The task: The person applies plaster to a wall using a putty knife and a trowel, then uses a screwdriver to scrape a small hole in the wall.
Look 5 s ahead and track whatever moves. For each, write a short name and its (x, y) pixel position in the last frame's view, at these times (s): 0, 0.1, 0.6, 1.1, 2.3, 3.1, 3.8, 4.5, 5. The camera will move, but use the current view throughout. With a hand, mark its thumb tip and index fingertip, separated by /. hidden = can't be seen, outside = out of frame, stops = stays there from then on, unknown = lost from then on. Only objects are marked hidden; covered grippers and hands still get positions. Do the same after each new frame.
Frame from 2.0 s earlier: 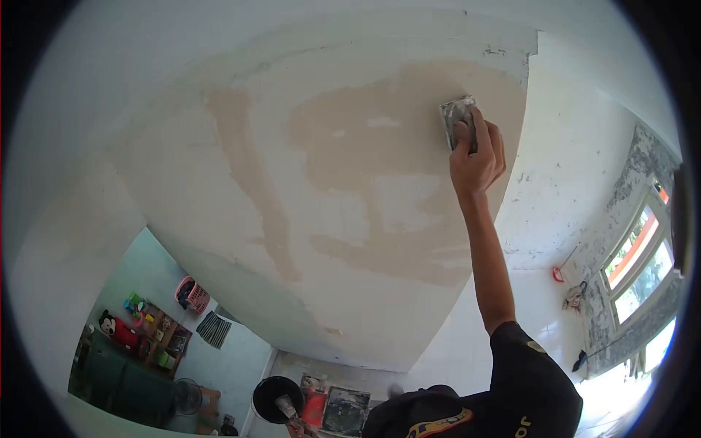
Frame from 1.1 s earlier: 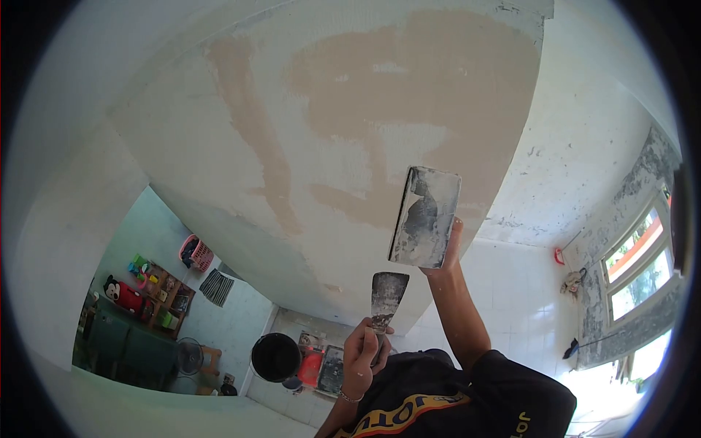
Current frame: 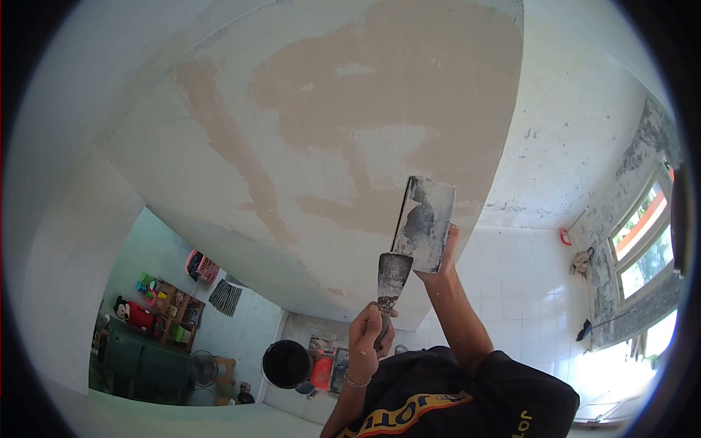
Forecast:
rectangular metal plastering trowel: (424, 224) (425, 225) (422, 237) (440, 221) (453, 234) (464, 267) (491, 206) (448, 71) (465, 80)
putty knife: (389, 289) (389, 288) (392, 267) (416, 277) (426, 254) (410, 266) (368, 297) (363, 295) (349, 290)
left hand: (372, 308)/(394, 314) (370, 307)/(394, 314) (375, 283)/(395, 292) (397, 293)/(414, 304) (405, 270)/(423, 284) (399, 280)/(394, 268) (365, 313)/(365, 313) (362, 310)/(363, 312) (347, 311)/(343, 303)
right hand: (438, 218)/(419, 207) (438, 218)/(419, 207) (429, 228)/(414, 212) (453, 213)/(437, 200) (460, 225)/(448, 212) (466, 260)/(456, 254) (511, 200)/(494, 186) (446, 82)/(451, 58) (463, 83)/(477, 65)

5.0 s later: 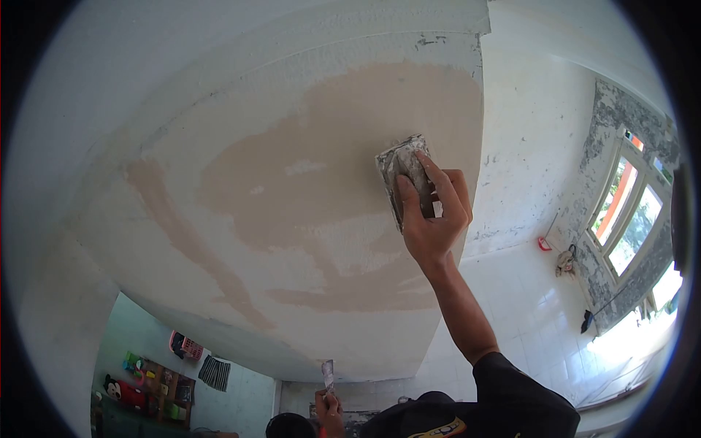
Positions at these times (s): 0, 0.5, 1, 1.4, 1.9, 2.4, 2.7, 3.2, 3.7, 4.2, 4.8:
rectangular metal plastering trowel: (405, 178) (323, 207) (339, 185) (397, 170) (414, 207) (451, 88) (377, 177) (461, 91) (350, 230) (429, 71) (365, 253)
putty knife: (329, 379) (329, 381) (332, 383) (331, 390) (326, 392) (323, 392) (328, 389) (327, 415) (309, 396) (321, 420) (322, 398)
left hand: (331, 398)/(325, 392) (330, 400)/(324, 392) (327, 401)/(326, 394) (330, 407)/(330, 404) (326, 406)/(331, 409) (327, 410)/(319, 402) (326, 401)/(331, 406) (332, 432)/(328, 423) (310, 409)/(317, 414) (325, 436)/(326, 430) (320, 412)/(328, 416)
right hand: (404, 181)/(417, 158) (326, 212)/(328, 190) (339, 197)/(340, 173) (392, 170)/(410, 147) (420, 200)/(434, 179) (460, 91)/(462, 71) (370, 184)/(370, 168) (472, 89)/(479, 67) (341, 235)/(331, 227) (445, 69)/(440, 47) (366, 254)/(357, 243)

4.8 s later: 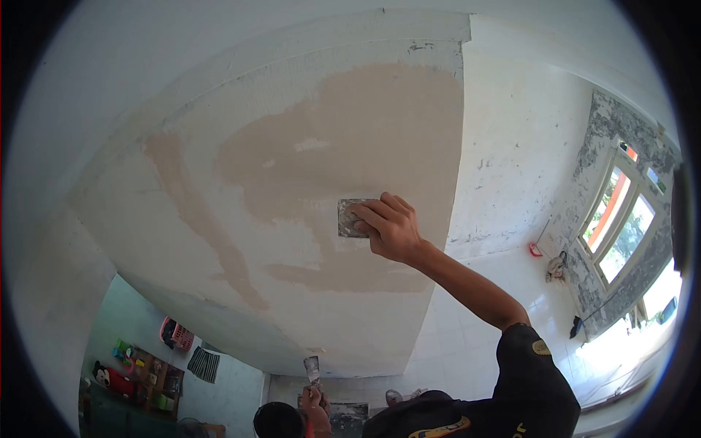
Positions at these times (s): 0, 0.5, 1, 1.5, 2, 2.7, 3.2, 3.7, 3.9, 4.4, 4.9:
rectangular metal plastering trowel: (361, 218) (472, 110) (426, 200) (455, 92) (409, 248) (434, 263) (460, 180) (418, 243) (398, 289) (413, 232) (381, 298)
putty knife: (313, 373) (316, 387) (307, 377) (322, 373) (326, 373) (336, 368) (342, 367) (333, 367) (332, 364) (336, 366) (343, 358)
left hand: (311, 387)/(318, 392) (316, 404)/(312, 398) (304, 388)/(311, 393) (320, 387)/(325, 390) (324, 386)/(330, 391) (331, 383)/(337, 386) (337, 381)/(342, 385) (332, 381)/(336, 384) (329, 378)/(334, 381) (333, 379)/(337, 384) (336, 373)/(344, 373)
right hand: (362, 220)/(355, 209) (483, 96)/(479, 82) (423, 207)/(419, 196) (462, 91)/(455, 75) (414, 248)/(403, 242) (430, 274)/(421, 269) (472, 178)/(471, 163) (413, 250)/(408, 243) (401, 291)/(395, 282) (415, 236)/(414, 224) (387, 287)/(372, 283)

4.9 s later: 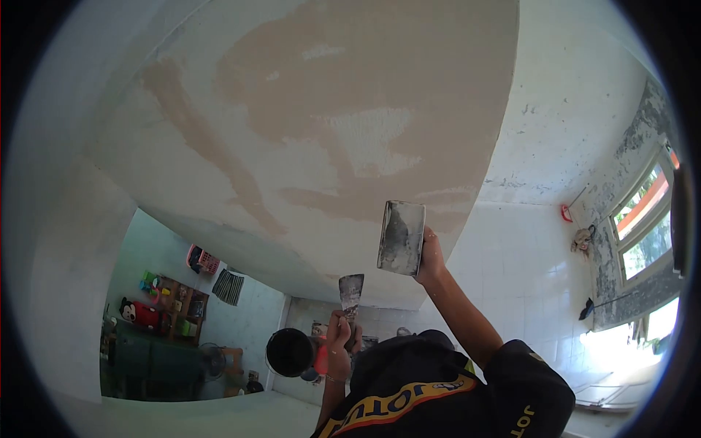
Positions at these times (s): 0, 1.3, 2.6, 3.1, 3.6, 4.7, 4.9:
rectangular metal plastering trowel: (402, 238) (411, 250) (434, 261) (434, 259) (428, 279) (384, 293) (383, 297)
putty knife: (350, 301) (371, 306) (366, 297) (390, 315) (390, 293) (361, 285) (366, 279)
left hand: (340, 318)/(350, 319) (354, 326)/(357, 325) (343, 319)/(354, 311) (363, 334)/(371, 331) (362, 307)/(376, 303) (371, 308)/(352, 285) (379, 305)/(355, 284)
right hand: (411, 225)/(395, 219) (424, 241)/(405, 229) (438, 244)/(424, 227) (441, 235)/(426, 222) (431, 250)/(416, 249) (401, 286)/(382, 278) (397, 290)/(377, 285)

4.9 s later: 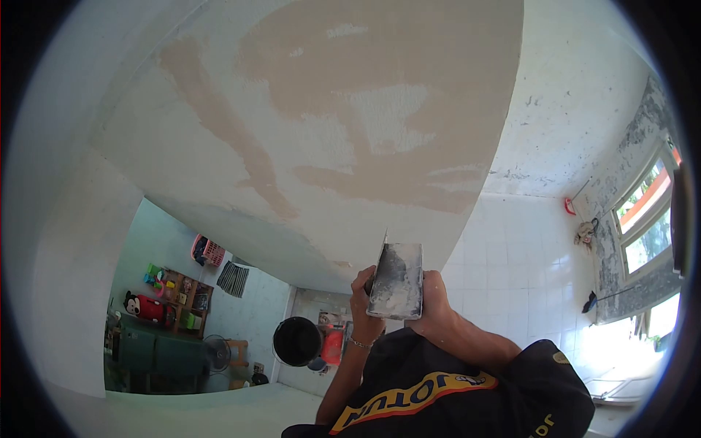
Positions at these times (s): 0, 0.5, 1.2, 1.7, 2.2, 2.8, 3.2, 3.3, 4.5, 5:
rectangular metal plastering trowel: (396, 280) (401, 282) (400, 277) (402, 212) (286, 84) (266, 98) (284, 77) (266, 98) (281, 73) (322, 180)
putty knife: (379, 263) (371, 263) (364, 270) (326, 293) (329, 305) (328, 300) (326, 304) (325, 306) (323, 309) (305, 311)
left hand: (392, 289)/(369, 268) (382, 282)/(365, 263) (366, 288)/(360, 275) (334, 313)/(325, 301) (336, 320)/(328, 309) (334, 319)/(327, 308) (332, 321)/(324, 310) (332, 324)/(324, 313) (329, 326)/(320, 316) (311, 331)/(308, 320)
right hand: (410, 273)/(390, 269) (411, 271)/(388, 268) (410, 267)/(388, 264) (421, 202)/(390, 192) (290, 85)/(294, 66) (274, 106)/(266, 89) (284, 89)/(280, 72) (274, 106)/(269, 91) (284, 82)/(282, 62) (329, 158)/(303, 164)

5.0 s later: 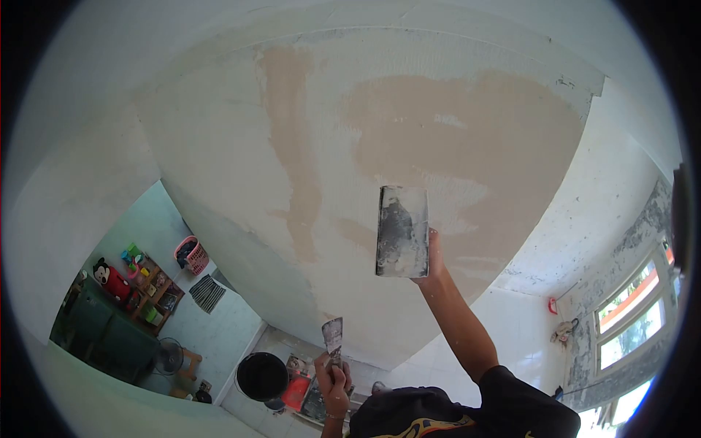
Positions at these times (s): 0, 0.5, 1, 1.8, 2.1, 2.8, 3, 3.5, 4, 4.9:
rectangular metal plastering trowel: (403, 232) (423, 292) (421, 336) (440, 336) (454, 341) (452, 337) (449, 331) (443, 327) stops
putty knife: (334, 345) (373, 357) (379, 347) (389, 330) (383, 256) (392, 150) (392, 167) (396, 160) (399, 156) (403, 140)
left hand: (336, 365)/(333, 354) (372, 382)/(362, 371) (373, 376)/(371, 362) (386, 364)/(376, 346) (377, 284)/(379, 280) (385, 177)/(381, 179) (386, 192)/(383, 195) (389, 185)/(386, 189) (392, 178)/(389, 186) (394, 166)/(391, 176)
right hand: (416, 216)/(389, 213) (444, 278)/(415, 266) (438, 316)/(414, 314) (454, 329)/(445, 308) (470, 337)/(460, 317) (465, 328)/(453, 316) (461, 323)/(451, 311) (455, 316)/(443, 306) (450, 317)/(436, 306) (449, 314)/(437, 308)

